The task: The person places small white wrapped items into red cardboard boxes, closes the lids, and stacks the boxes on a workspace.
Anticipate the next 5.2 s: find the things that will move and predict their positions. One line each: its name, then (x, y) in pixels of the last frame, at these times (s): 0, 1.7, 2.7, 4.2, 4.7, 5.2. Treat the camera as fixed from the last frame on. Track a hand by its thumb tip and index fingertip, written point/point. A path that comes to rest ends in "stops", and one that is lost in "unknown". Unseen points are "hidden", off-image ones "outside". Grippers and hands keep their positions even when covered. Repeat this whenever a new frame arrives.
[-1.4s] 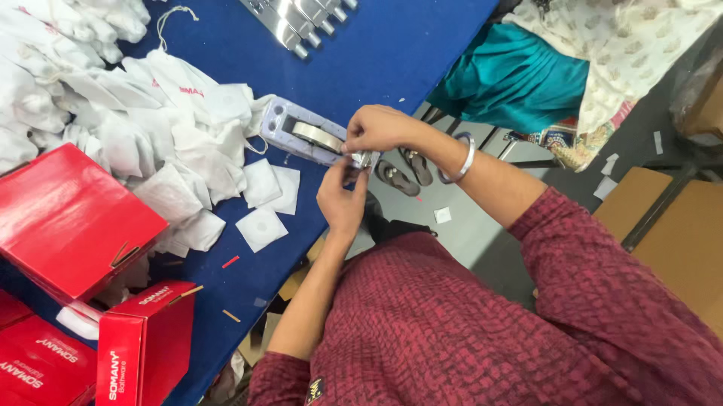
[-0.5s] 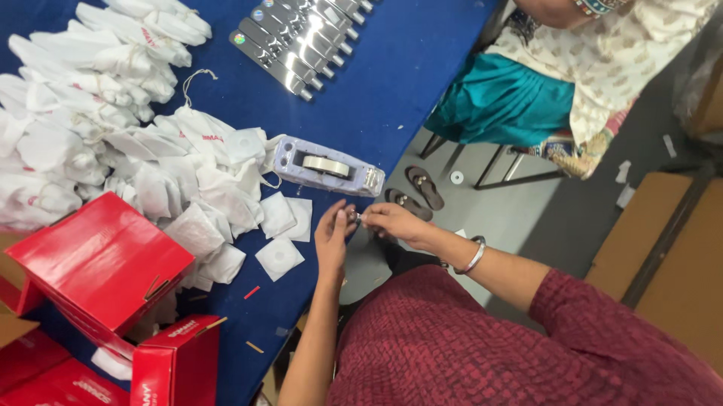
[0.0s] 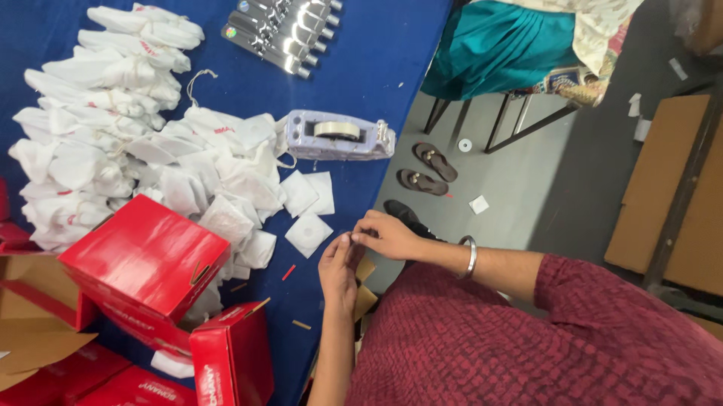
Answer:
red Somany cardboard box: (232, 359) (232, 359) (232, 359) (300, 290) (279, 316) outside
piece of clear tape: (350, 235) (383, 238) (341, 275) (303, 287) hidden hidden
left hand: (344, 237)/(349, 234) (382, 230)/(381, 228) (334, 277)/(330, 276) (271, 303)/(268, 299) (390, 380)/(327, 349) outside
right hand: (356, 238)/(357, 236) outside (352, 277)/(349, 271) (325, 275)/(338, 275) (324, 301)/(307, 276) outside

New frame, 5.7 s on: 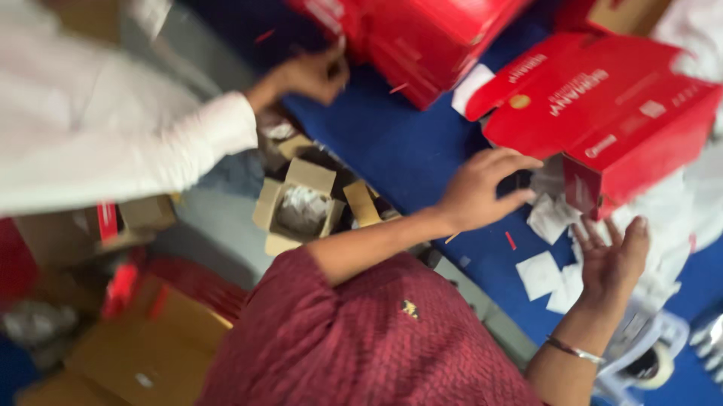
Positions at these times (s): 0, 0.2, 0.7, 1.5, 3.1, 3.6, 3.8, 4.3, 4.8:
red Somany cardboard box: (627, 141) (633, 152) (696, 240) (573, 177) (592, 176) (578, 174) (571, 165) (532, 169) (530, 172)
small square white packet: (539, 275) (539, 275) (539, 275) (576, 266) (472, 186) (472, 186) (472, 186) (472, 186) hidden
long white cloth-wrapped item: hidden hidden hidden hidden hidden hidden hidden (544, 207) (486, 173)
left hand: (529, 193)/(529, 167) (585, 187)/(555, 153) (497, 205)/(494, 197) (494, 183)/(498, 175) (509, 200)/(503, 197) (499, 196)/(492, 196) (496, 192)/(490, 192) (464, 150)/(457, 130) (459, 157)/(457, 138)
right hand: (639, 224)/(640, 218) (636, 189)/(601, 172) (619, 249)/outside (583, 261)/(601, 254) unknown

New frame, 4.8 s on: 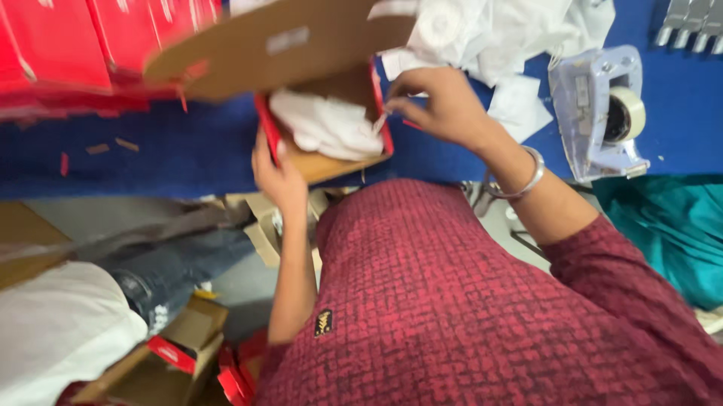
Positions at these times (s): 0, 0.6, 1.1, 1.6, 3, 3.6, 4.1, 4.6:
red Somany cardboard box: (322, 122) (317, 131) (332, 136) (315, 130) (330, 115) (333, 111) (329, 110) (332, 99)
long white cloth-wrapped item: (325, 124) (359, 139) stops
flat white foam sheet: hidden hidden (480, 44) (431, 34) (287, 166) (304, 167) (306, 164) (312, 155)
left hand: (281, 145)/(265, 130) (285, 155)/(271, 143) (296, 155)/(281, 142) (285, 143)/(272, 133) (273, 125)/(256, 117) (328, 132)/(307, 115) (327, 135)/(295, 116) (334, 134)/(307, 113)
right hand: (397, 108)/(396, 99) (398, 61)/(405, 42) (426, 62)/(430, 59) (426, 120)/(429, 116) (357, 134)/(350, 110) (358, 130)/(345, 101) (374, 98)/(371, 85) (428, 35)/(440, 12)

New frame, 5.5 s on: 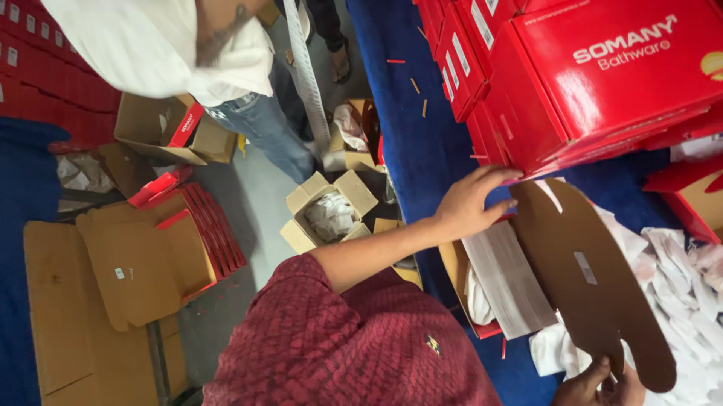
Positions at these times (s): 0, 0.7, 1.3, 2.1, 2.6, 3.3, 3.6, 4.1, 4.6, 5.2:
red Somany cardboard box: (503, 268) (524, 262) (501, 262) (538, 244) (534, 240) (545, 240) (541, 237) (550, 233) (544, 227) (547, 243)
left hand: (512, 204)/(519, 172) (522, 227)/(556, 199) (449, 223)/(485, 218) (512, 209)/(514, 193) (511, 187)/(526, 171) (530, 189)/(543, 185) (522, 189)/(533, 186) (500, 216)/(527, 193) (551, 223)/(581, 189) (559, 255)/(569, 227)
right hand: (605, 358)/(615, 357) (574, 330)/(602, 322) (489, 311)/(509, 302) (586, 302)/(593, 293) (578, 298)/(586, 292) (582, 292)/(590, 288) (577, 290)/(585, 286) (562, 284)/(579, 281) (517, 263)/(560, 267) (516, 265)/(565, 280)

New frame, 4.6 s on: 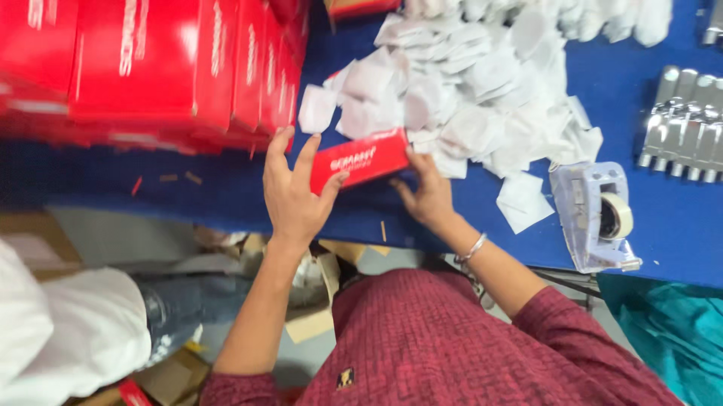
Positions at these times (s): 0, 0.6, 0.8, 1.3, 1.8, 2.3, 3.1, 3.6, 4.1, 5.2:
red Somany cardboard box: (357, 161) (375, 156) (375, 157) (376, 158) (377, 156) (381, 159) (381, 158) (372, 158) (351, 163) (351, 157)
left hand: (346, 172)/(316, 137) (390, 154)/(367, 132) (391, 152)/(367, 131) (394, 156)/(371, 130) (393, 149)/(375, 129) (393, 148)/(376, 134) (393, 148)/(377, 132) (380, 167)/(372, 127) (332, 193)/(313, 145) (334, 189)/(310, 147)

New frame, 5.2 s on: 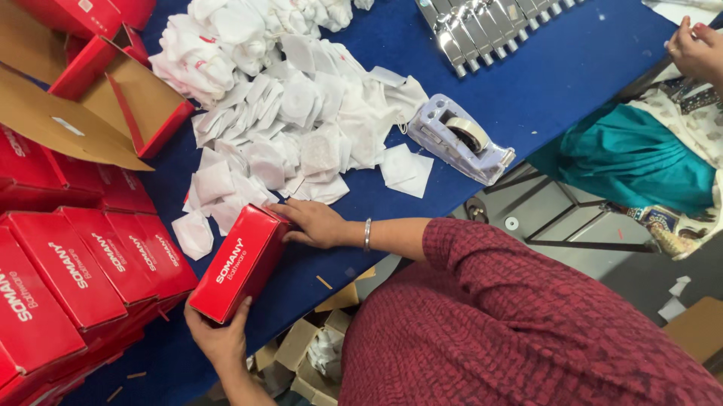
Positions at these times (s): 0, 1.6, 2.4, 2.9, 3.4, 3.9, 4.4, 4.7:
red Somany cardboard box: (239, 263) outside (188, 296) (205, 280) stops
piece of clear tape: hidden hidden hidden hidden hidden (486, 166) (435, 205) (421, 204)
left hand: (249, 297)/(201, 288) outside (210, 328)/(160, 331) (253, 312)/(221, 320) (426, 214)/(427, 194) (442, 201)/(458, 164) (433, 201)/(433, 175) (422, 208)/(419, 201)
right hand: (284, 241)/(270, 205) (266, 239)/(271, 236) (316, 199)/(315, 199) (316, 173)/(312, 166) unknown

